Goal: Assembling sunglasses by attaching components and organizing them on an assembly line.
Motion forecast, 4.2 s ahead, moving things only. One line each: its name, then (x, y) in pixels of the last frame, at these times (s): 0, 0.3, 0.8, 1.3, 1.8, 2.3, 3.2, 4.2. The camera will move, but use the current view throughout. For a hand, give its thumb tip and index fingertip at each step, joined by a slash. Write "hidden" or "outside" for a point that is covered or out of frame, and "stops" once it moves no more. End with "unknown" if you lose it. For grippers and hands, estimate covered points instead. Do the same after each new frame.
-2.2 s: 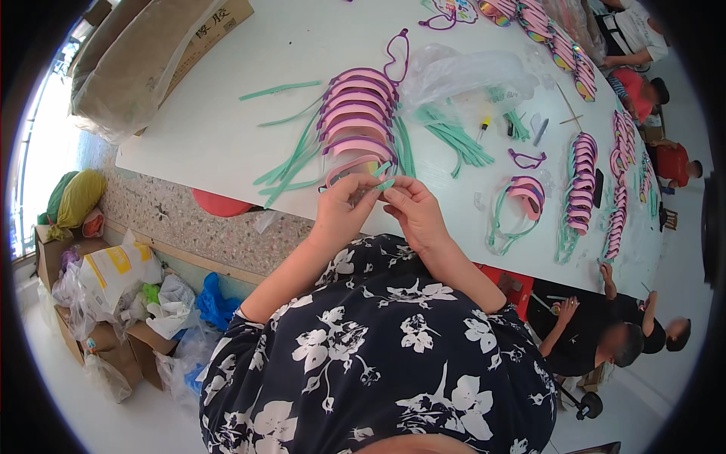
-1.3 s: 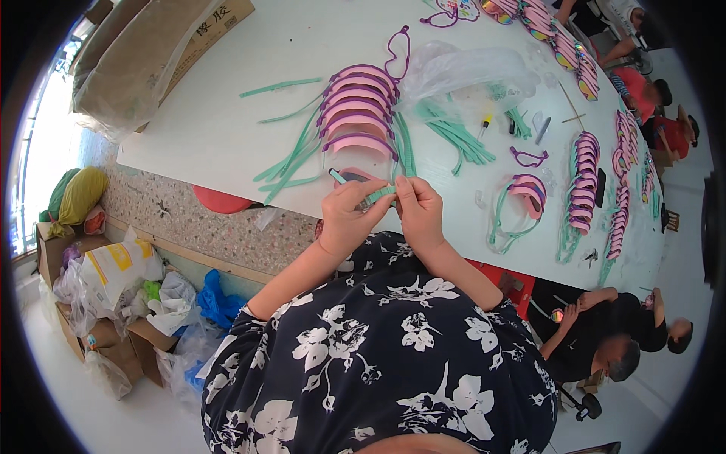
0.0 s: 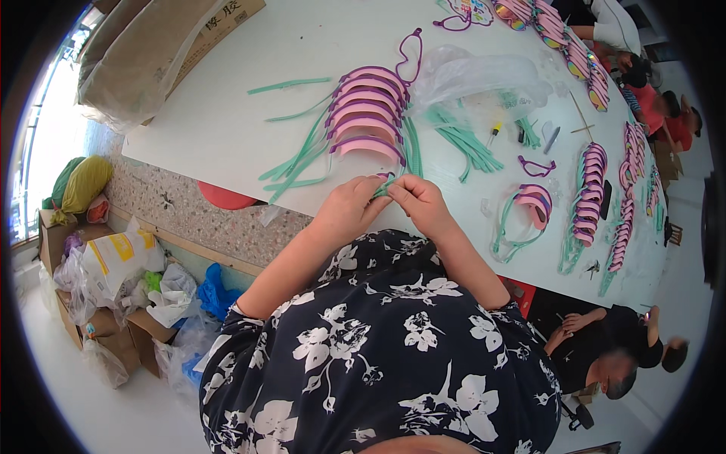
pink and purple goggles with green strap: (378, 179) (380, 180) (374, 189) (360, 198) (365, 166) (493, 199) (525, 216) (530, 215)
left hand: (386, 200)/(380, 184) (382, 202)/(378, 196) (388, 221)/(386, 211) (401, 242)/(406, 229) (369, 236)/(374, 227) (452, 271)/(470, 262) (331, 200)/(329, 193) (340, 189)/(343, 173)
right hand: (391, 191)/(388, 197) (388, 193)/(390, 193) (405, 183)/(409, 181) (389, 183)/(389, 178) (395, 181)/(399, 177) (512, 222)/(512, 219) (533, 230)/(539, 228) (556, 211)/(558, 209)

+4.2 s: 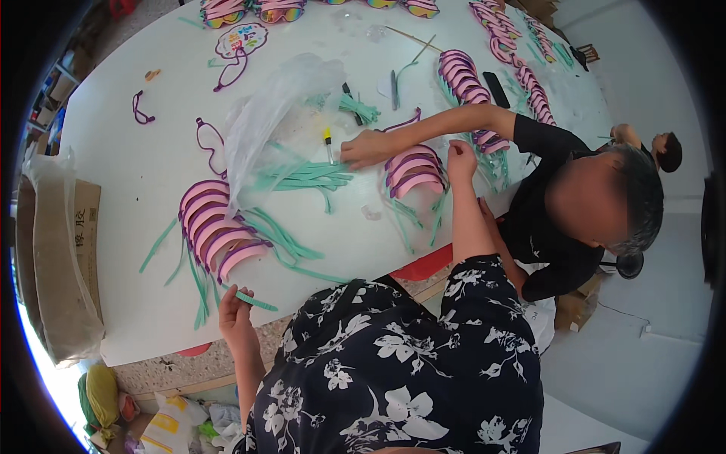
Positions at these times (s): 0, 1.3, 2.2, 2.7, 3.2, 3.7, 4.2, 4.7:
left hand: (242, 301)/(235, 288) (226, 301)/(230, 290) (231, 299)/(239, 298) (234, 300)/(237, 298) (232, 299)/(235, 297) (235, 305)/(237, 300) (242, 303)/(244, 303) (242, 306)/(244, 304)
right hand: (449, 148)/(451, 144) (332, 237)/(330, 230) (231, 285)/(232, 288) (233, 287)/(236, 288) (235, 288)/(238, 289) (235, 286)/(240, 289) (244, 284)/(246, 288) (244, 284)/(245, 291)

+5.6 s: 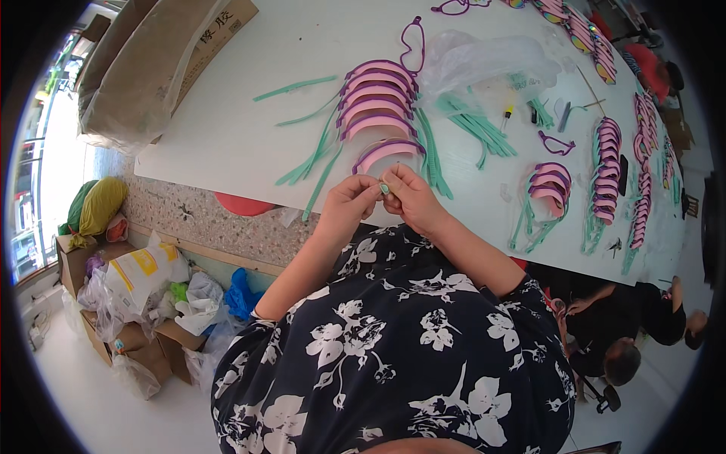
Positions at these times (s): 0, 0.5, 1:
left hand: (373, 187)/(377, 189) (379, 193)/(379, 192) (376, 200)/(377, 205)

